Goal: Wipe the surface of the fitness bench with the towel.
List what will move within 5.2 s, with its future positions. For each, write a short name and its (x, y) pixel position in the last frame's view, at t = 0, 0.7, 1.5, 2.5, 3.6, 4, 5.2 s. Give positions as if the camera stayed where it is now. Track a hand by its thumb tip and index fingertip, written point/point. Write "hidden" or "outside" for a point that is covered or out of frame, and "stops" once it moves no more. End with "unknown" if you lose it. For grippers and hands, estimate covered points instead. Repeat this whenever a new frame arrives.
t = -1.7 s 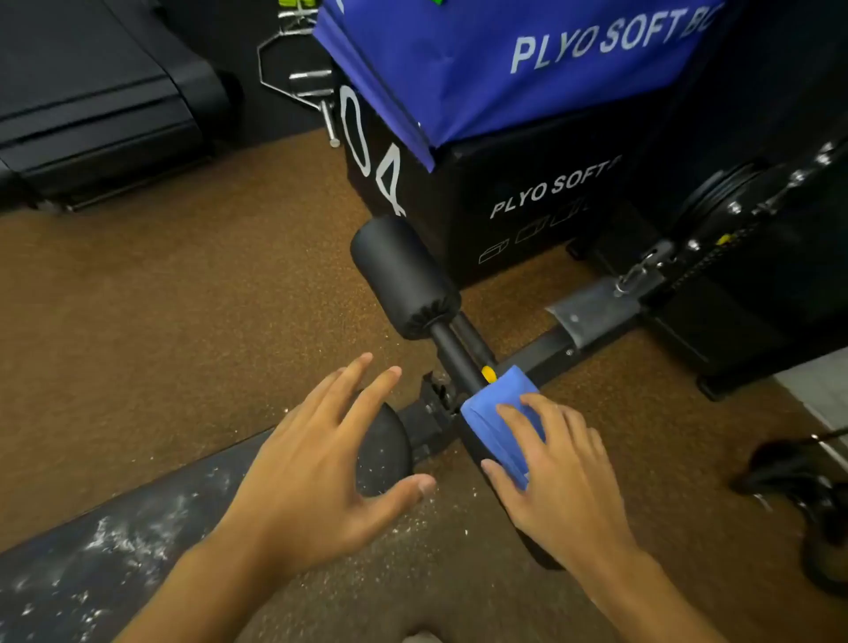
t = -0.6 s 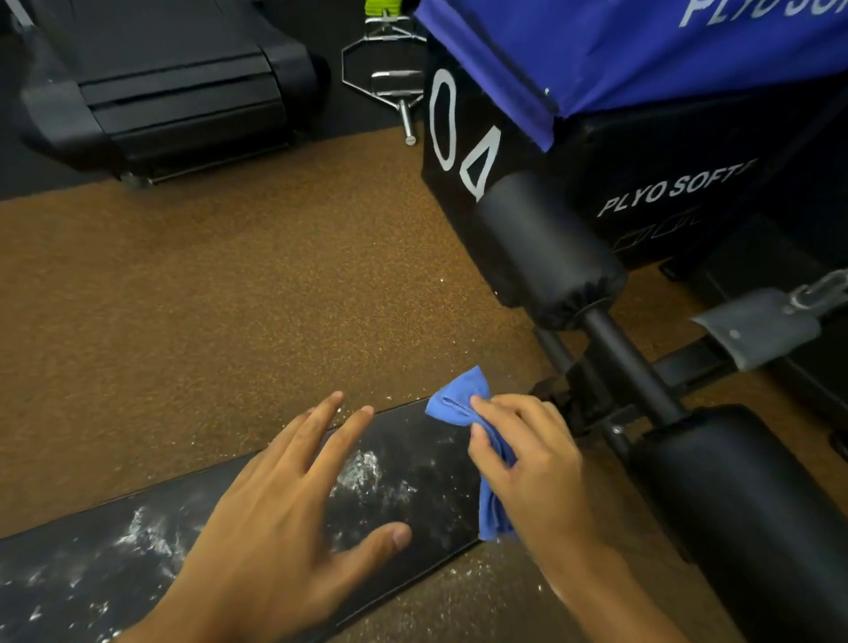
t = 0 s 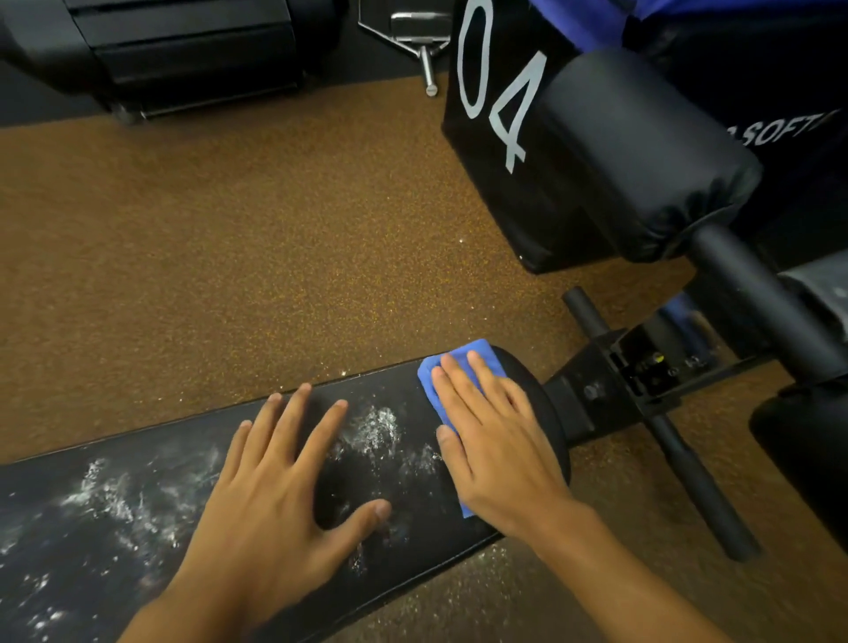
blue towel: (464, 404) (468, 397) (495, 400) (462, 381) (475, 435) (462, 431) (417, 418)
left hand: (387, 508)/(347, 402) (320, 570)/(299, 442) (322, 563)/(302, 436) (324, 551)/(302, 415) (324, 551)/(297, 414) (324, 550)/(297, 413) (275, 565)/(249, 426)
right hand: (442, 426)/(441, 369) (454, 405)/(456, 352) (491, 415)/(486, 361) (451, 401)/(451, 347) (476, 465)/(461, 401) (461, 463)/(446, 398) (418, 446)/(406, 385)

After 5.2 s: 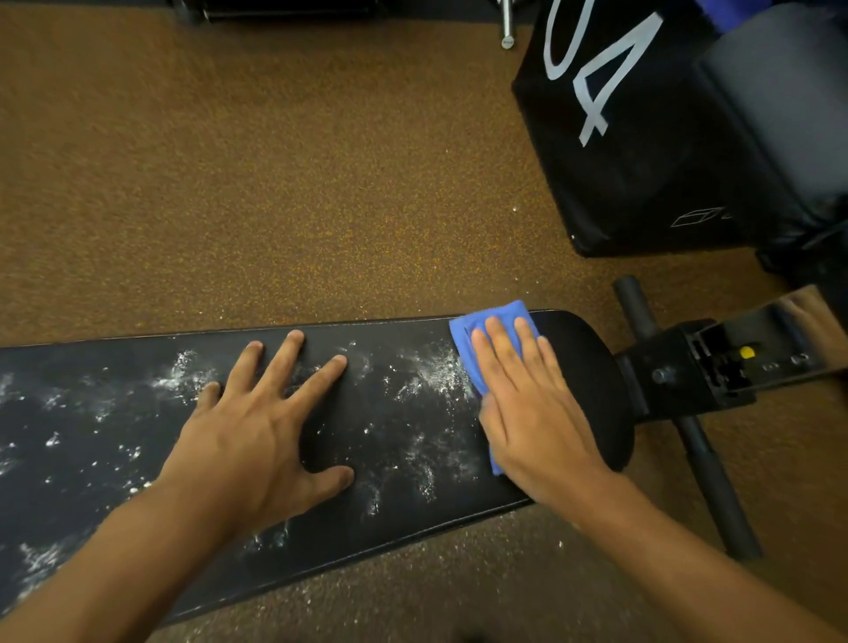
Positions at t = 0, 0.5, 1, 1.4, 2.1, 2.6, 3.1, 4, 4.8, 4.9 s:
blue towel: (496, 369) (512, 383) (499, 368) (507, 372) (481, 392) (494, 415) (485, 401) (467, 388) (469, 401) (465, 372)
right hand: (494, 395)/(487, 334) (510, 412)/(500, 350) (499, 393)/(490, 331) (508, 396)/(499, 337) (475, 422)/(474, 358) (493, 451)/(486, 383) (483, 433)/(475, 368) (459, 412)/(463, 348) (464, 430)/(461, 365) (450, 387)/(464, 330)

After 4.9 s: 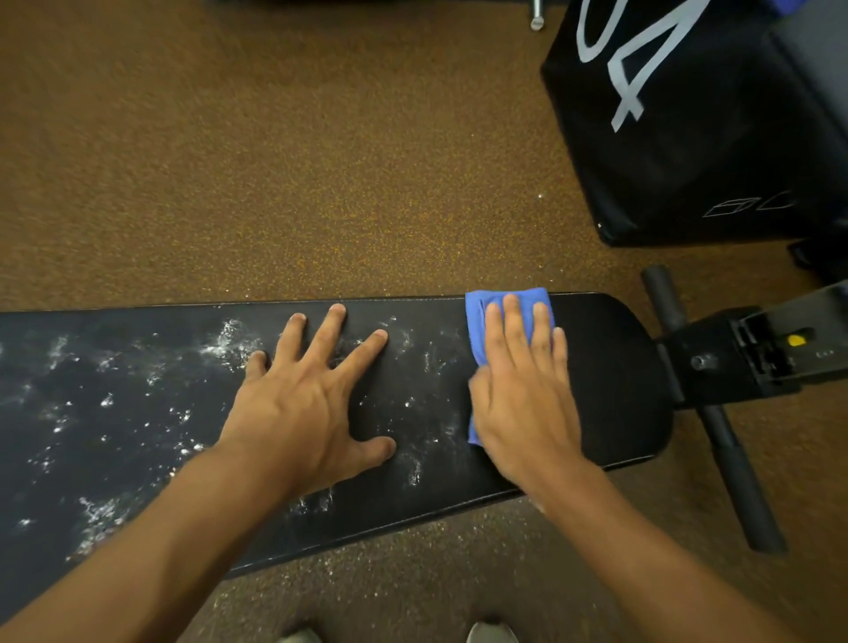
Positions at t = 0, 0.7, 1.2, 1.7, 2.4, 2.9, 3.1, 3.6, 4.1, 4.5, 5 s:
blue towel: (505, 351) (485, 386) (483, 335) (450, 313) (444, 362) (450, 340) (396, 338) (384, 352) (395, 376) (377, 362) (409, 382)
left hand: (403, 443)/(384, 319) (380, 457)/(358, 320) (346, 468)/(331, 335) (345, 465)/(330, 336) (348, 461)/(328, 334) (345, 460)/(331, 335) (346, 460)/(330, 336) (345, 460)/(329, 336) (346, 456)/(329, 333) (344, 459)/(328, 338) (298, 489)/(277, 346)
right hand: (490, 365)/(503, 310) (485, 422)/(472, 355) (480, 356)/(476, 299) (441, 322)/(450, 272) (445, 399)/(430, 334) (448, 360)/(445, 301) (388, 365)/(393, 303) (378, 386)/(373, 320) (394, 419)/(383, 350) (376, 401)/(368, 334) (411, 420)/(399, 353)

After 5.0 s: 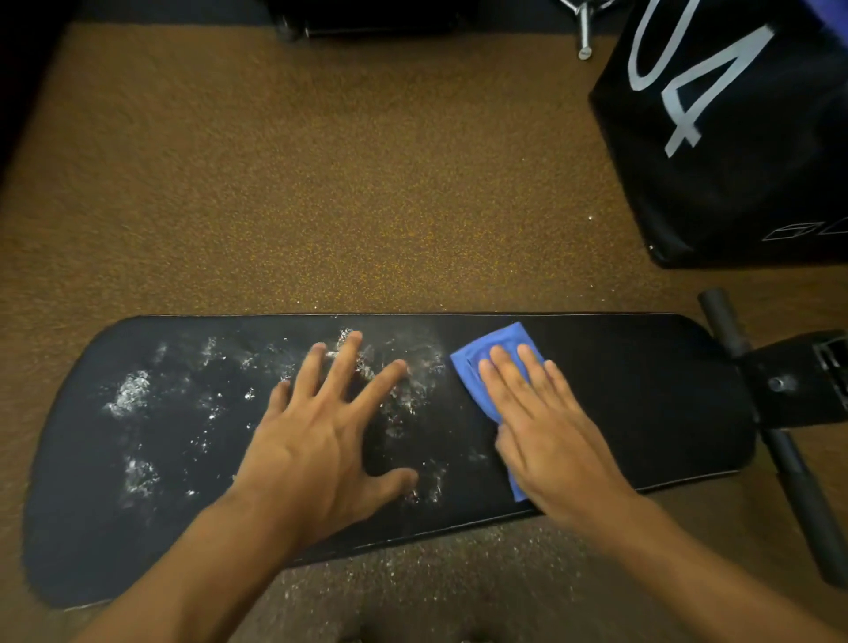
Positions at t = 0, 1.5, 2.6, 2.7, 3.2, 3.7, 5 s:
blue towel: (504, 390) (495, 370) (490, 430) (486, 394) (469, 396) (439, 400) (423, 333)
left hand: (423, 478)/(403, 352) (332, 505)/(313, 380) stops
right hand: (507, 424)/(492, 364) (479, 389)/(492, 336) (490, 463)/(479, 398) (479, 411)/(485, 355) (453, 415)/(464, 356) (428, 428)/(434, 367) (413, 355)/(421, 304)

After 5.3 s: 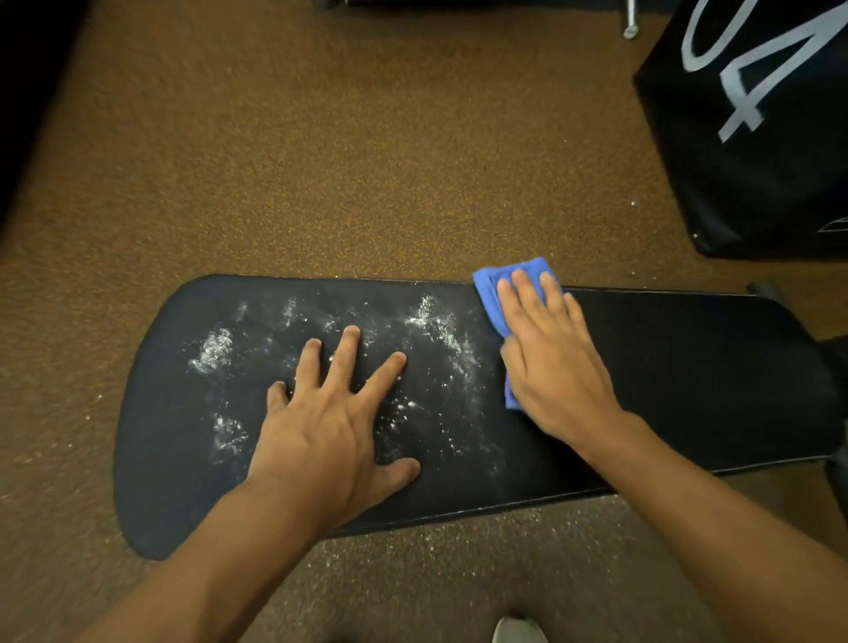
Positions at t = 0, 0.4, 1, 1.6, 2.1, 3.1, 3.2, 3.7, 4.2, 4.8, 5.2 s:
blue towel: (519, 318) (536, 325) (477, 303) (510, 344) (503, 336) (460, 298) (430, 301) (419, 315) (441, 361) (460, 322) (480, 334)
left hand: (426, 463)/(403, 342) (427, 463)/(404, 342) (426, 465)/(403, 343) (426, 462)/(403, 342) (429, 464)/(403, 342) (353, 464)/(328, 332) stops
right hand: (515, 339)/(511, 288) (535, 349)/(531, 296) (476, 319)/(475, 269) (515, 377)/(494, 321) (512, 368)/(493, 313) (453, 306)/(456, 263) (428, 315)/(427, 269) (423, 344)/(408, 291) (448, 405)/(428, 344) (451, 348)/(454, 294) (474, 361)/(476, 306)

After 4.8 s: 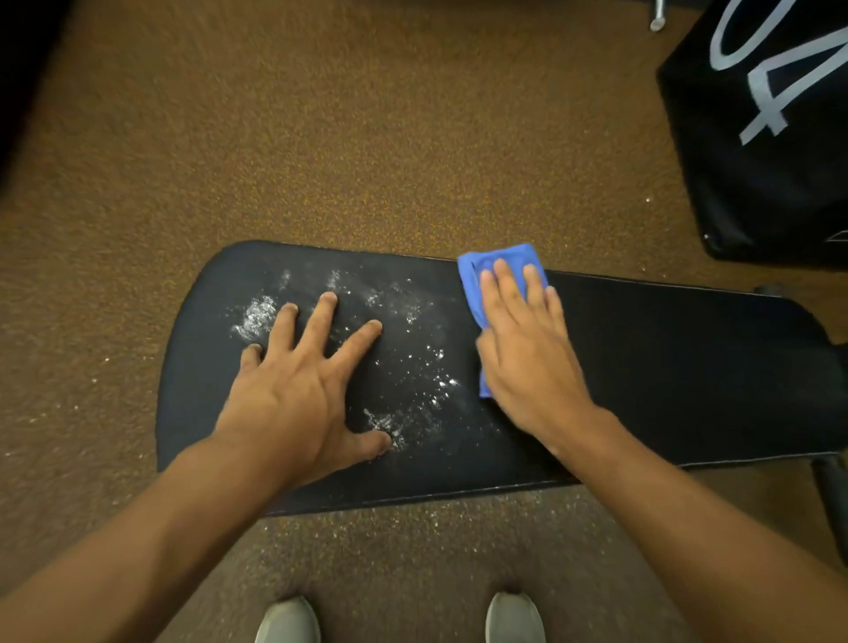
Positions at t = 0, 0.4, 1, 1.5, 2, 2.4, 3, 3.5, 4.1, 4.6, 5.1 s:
blue towel: (502, 305) (520, 318) (472, 384) (458, 419) (488, 376) (471, 384) (460, 311) (443, 342) (456, 364) (461, 329) (436, 281)
left hand: (399, 440)/(380, 311) (401, 442)/(379, 311) (399, 441)/(380, 312) (402, 440)/(380, 311) (401, 437)/(379, 308) (318, 497)/(309, 352) (312, 496)/(302, 366) (313, 495)/(304, 362) (320, 479)/(302, 343) stops
right hand: (494, 330)/(495, 277) (515, 343)/(516, 290) (467, 429)/(464, 361) (459, 472)/(447, 400) (488, 416)/(476, 351) (475, 428)/(459, 362) (449, 341)/(455, 285) (440, 381)/(435, 318) (462, 403)/(442, 341) (459, 360)/(455, 300) (429, 298)/(433, 245)

